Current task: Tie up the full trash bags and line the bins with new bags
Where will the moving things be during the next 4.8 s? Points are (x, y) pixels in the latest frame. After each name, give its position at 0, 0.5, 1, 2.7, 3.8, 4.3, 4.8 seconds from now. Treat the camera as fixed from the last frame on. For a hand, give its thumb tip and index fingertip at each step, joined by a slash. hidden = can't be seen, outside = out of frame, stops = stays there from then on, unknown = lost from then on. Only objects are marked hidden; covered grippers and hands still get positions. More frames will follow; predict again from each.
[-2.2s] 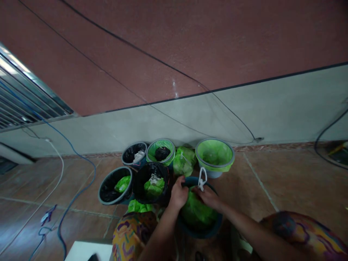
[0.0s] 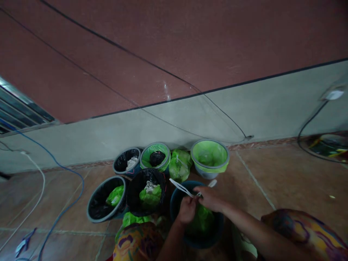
left hand: (198, 197)/(198, 208) (196, 200)/(196, 200) (200, 204)/(203, 205) (197, 198)/(200, 202) (196, 199)/(199, 202) (194, 200)/(197, 204) (189, 188)/(193, 200)
right hand: (198, 199)/(191, 192) (200, 202)/(202, 209) (199, 198)/(194, 201) (200, 192)/(196, 191) (199, 192)/(204, 202) unknown

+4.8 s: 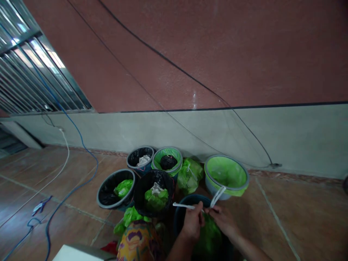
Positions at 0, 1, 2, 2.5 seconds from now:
left hand: (202, 201)/(203, 215) (210, 214)/(212, 218) (209, 215)/(205, 213) (205, 211)/(206, 205)

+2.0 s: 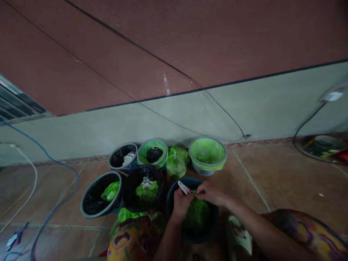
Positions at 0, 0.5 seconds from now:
left hand: (194, 194)/(191, 194) (191, 192)/(191, 186)

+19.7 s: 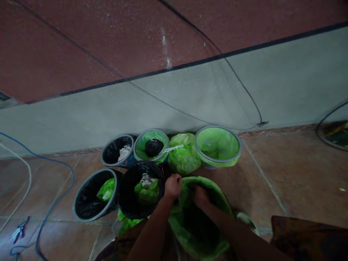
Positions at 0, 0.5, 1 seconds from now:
new empty green bin liner: (200, 216) (201, 214) (202, 207)
left hand: (180, 180)/(181, 181) (181, 178)/(182, 180) (179, 172)/(181, 180)
right hand: (192, 190)/(189, 192) (205, 177)/(204, 175) (204, 170)/(204, 173)

